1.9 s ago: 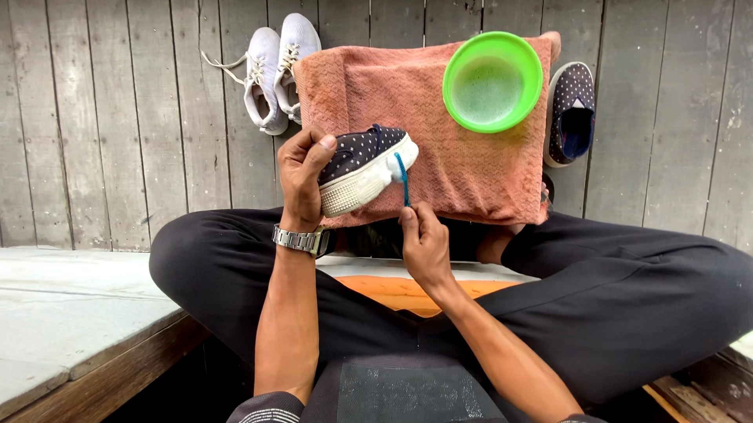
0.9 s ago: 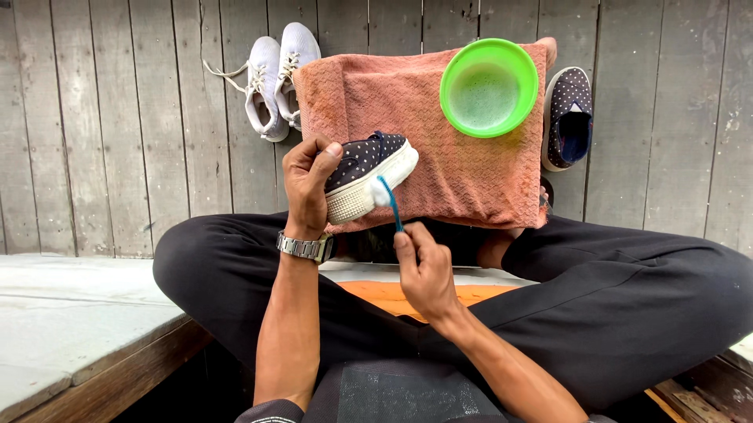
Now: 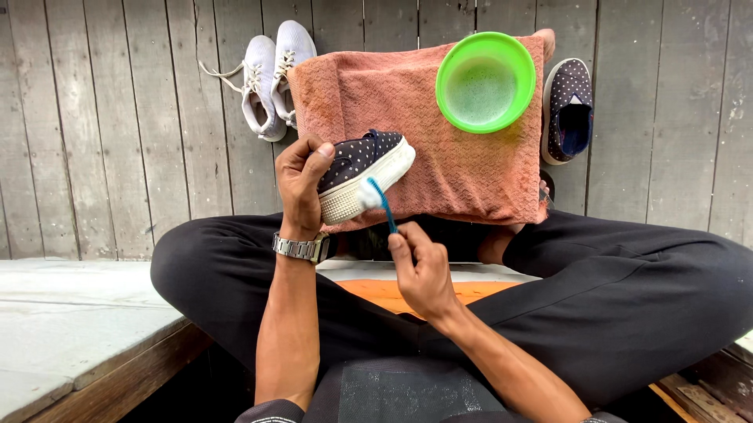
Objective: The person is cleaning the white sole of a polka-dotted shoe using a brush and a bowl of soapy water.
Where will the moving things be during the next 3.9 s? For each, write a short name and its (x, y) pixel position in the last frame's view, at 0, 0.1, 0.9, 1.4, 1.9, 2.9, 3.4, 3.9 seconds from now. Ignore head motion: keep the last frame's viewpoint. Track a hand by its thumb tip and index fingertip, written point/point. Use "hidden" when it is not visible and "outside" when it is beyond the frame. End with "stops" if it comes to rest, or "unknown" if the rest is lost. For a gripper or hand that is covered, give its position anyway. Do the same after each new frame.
blue toothbrush: (385, 204) (386, 200) (383, 211) (390, 199) (391, 213) (398, 186) (403, 178) (393, 187)
left hand: (331, 144)/(329, 166) (330, 148)/(328, 169) (332, 147)/(330, 169) (332, 147)/(330, 170) (335, 145)/(332, 168) (322, 145)/(321, 165) (317, 140)/(318, 159) (311, 143)/(311, 159)
right hand: (402, 229)/(395, 247) (398, 231)/(393, 250) (398, 235)/(392, 252) (407, 226)/(402, 242) (410, 237)/(400, 251) (407, 217)/(402, 229) (407, 211)/(403, 219) (401, 212)/(397, 223)

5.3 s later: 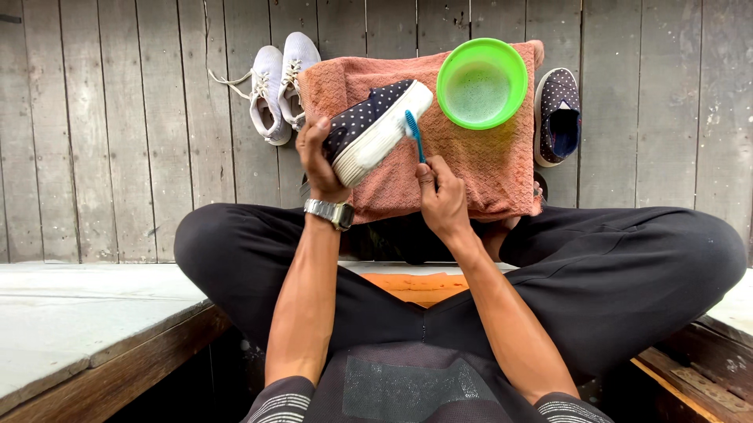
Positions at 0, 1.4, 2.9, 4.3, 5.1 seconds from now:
navy polka-dot shoe with white sole: (374, 130) (380, 158) (380, 138) stops
blue toothbrush: (418, 137) (403, 170) (423, 143) (415, 156) (409, 177)
left hand: (322, 120)/(329, 136) (371, 145)/(370, 153) (371, 119)/(381, 134) (373, 124)/(382, 140) (372, 123)/(380, 141)
right hand: (423, 164)/(417, 178) (417, 190)/(424, 195) (438, 158)/(451, 157) (432, 171)/(443, 169) (430, 183)/(444, 184)

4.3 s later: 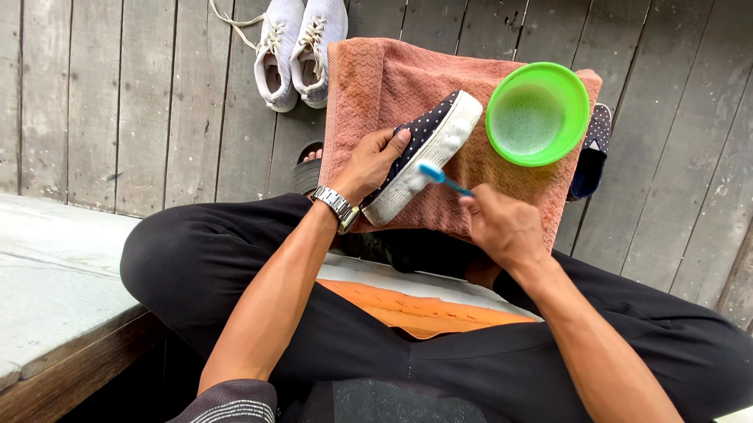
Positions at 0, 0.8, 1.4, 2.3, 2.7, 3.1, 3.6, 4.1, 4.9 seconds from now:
blue toothbrush: (446, 182) (433, 202) (437, 197) (449, 185) (425, 210) (421, 213) (422, 214) (439, 196) (415, 223)
right hand: (462, 204)/(474, 204) (455, 216)/(470, 219) (456, 211)/(469, 216) (460, 210)/(475, 211) (447, 221)/(462, 225) (441, 227)/(454, 225) (446, 227)/(459, 226) (450, 225)/(462, 225) (436, 232)/(451, 236)

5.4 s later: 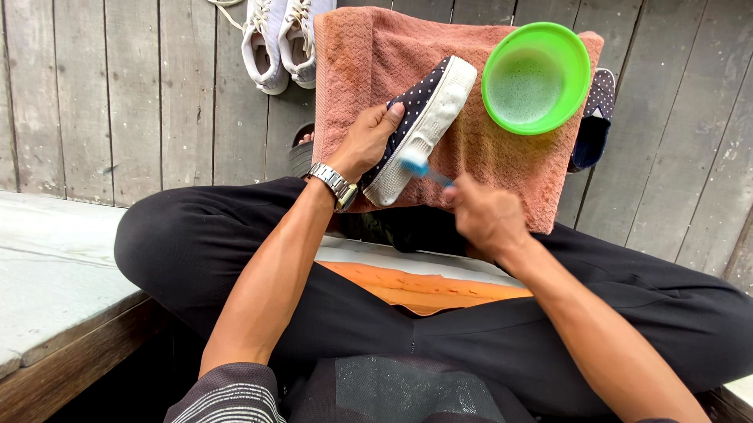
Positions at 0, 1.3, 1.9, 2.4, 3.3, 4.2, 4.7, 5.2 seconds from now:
navy polka-dot shoe with white sole: (418, 129) (407, 157) stops
blue toothbrush: (429, 174) (452, 161) (446, 163) (446, 163) (455, 153) (470, 142) stops
left hand: (405, 110)/(406, 138) (400, 124)/(389, 147) (402, 122)/(390, 144) (402, 122)/(391, 146) (404, 121)/(395, 145) (408, 120)/(404, 141) stops
right hand: (443, 200)/(456, 202) (467, 183)/(478, 187) (461, 183)/(473, 186) (468, 179)/(482, 183) (469, 174)/(486, 179) (482, 166)/(496, 174) (478, 171)/(490, 177) (483, 163)/(498, 172)

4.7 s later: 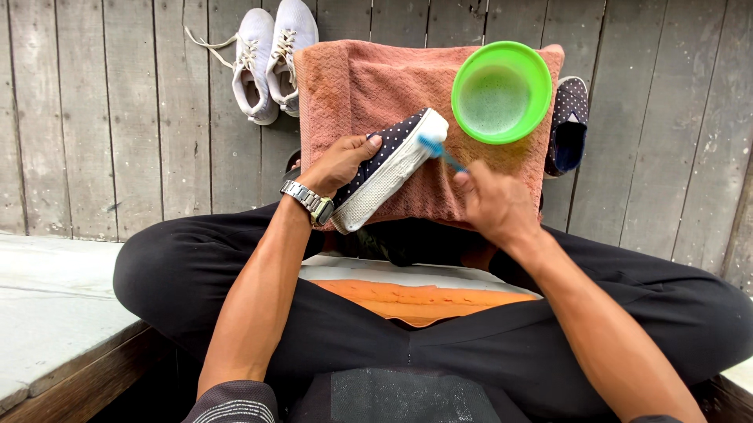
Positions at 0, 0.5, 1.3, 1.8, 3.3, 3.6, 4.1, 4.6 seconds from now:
blue toothbrush: (444, 155) (443, 157) (454, 148) (430, 172) (441, 175) (437, 181) (427, 189) (427, 190)
left hand: (385, 140)/(384, 160) (387, 140)/(386, 159) (387, 141)/(385, 163) (383, 141)/(378, 161) (363, 138)/(360, 161) (364, 133)/(368, 149) (356, 119)/(370, 129) (358, 121)/(373, 129)
right hand: (454, 181)/(468, 187) (458, 174)/(474, 181) (461, 176)/(478, 180) (446, 189)/(463, 191) (453, 203)/(455, 220) (447, 209)/(448, 224) (438, 218)/(435, 230) (440, 217)/(434, 229)

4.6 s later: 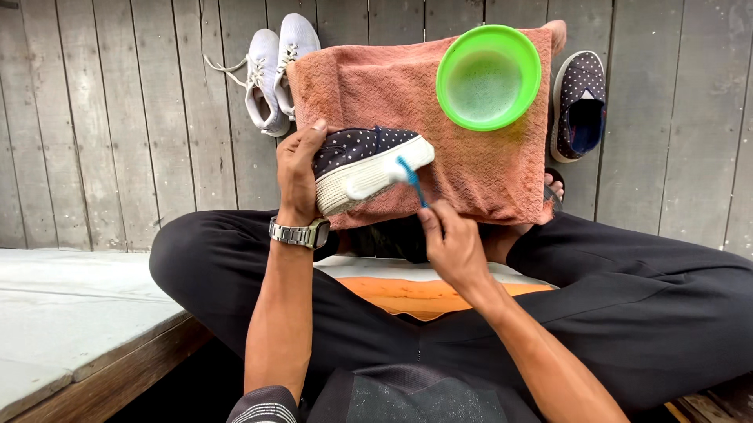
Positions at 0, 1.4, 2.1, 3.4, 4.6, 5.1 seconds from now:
blue toothbrush: (415, 183) (432, 167) (429, 178) (423, 186) (426, 170) (428, 175)
left hand: (327, 123)/(345, 129) (321, 127)/(325, 146) (335, 131)/(339, 154) stops
right hand: (429, 209)/(427, 222) (433, 199)/(433, 212) (439, 205)/(436, 217) (440, 207)/(445, 209) (433, 201)/(425, 206) (434, 207)/(432, 210)

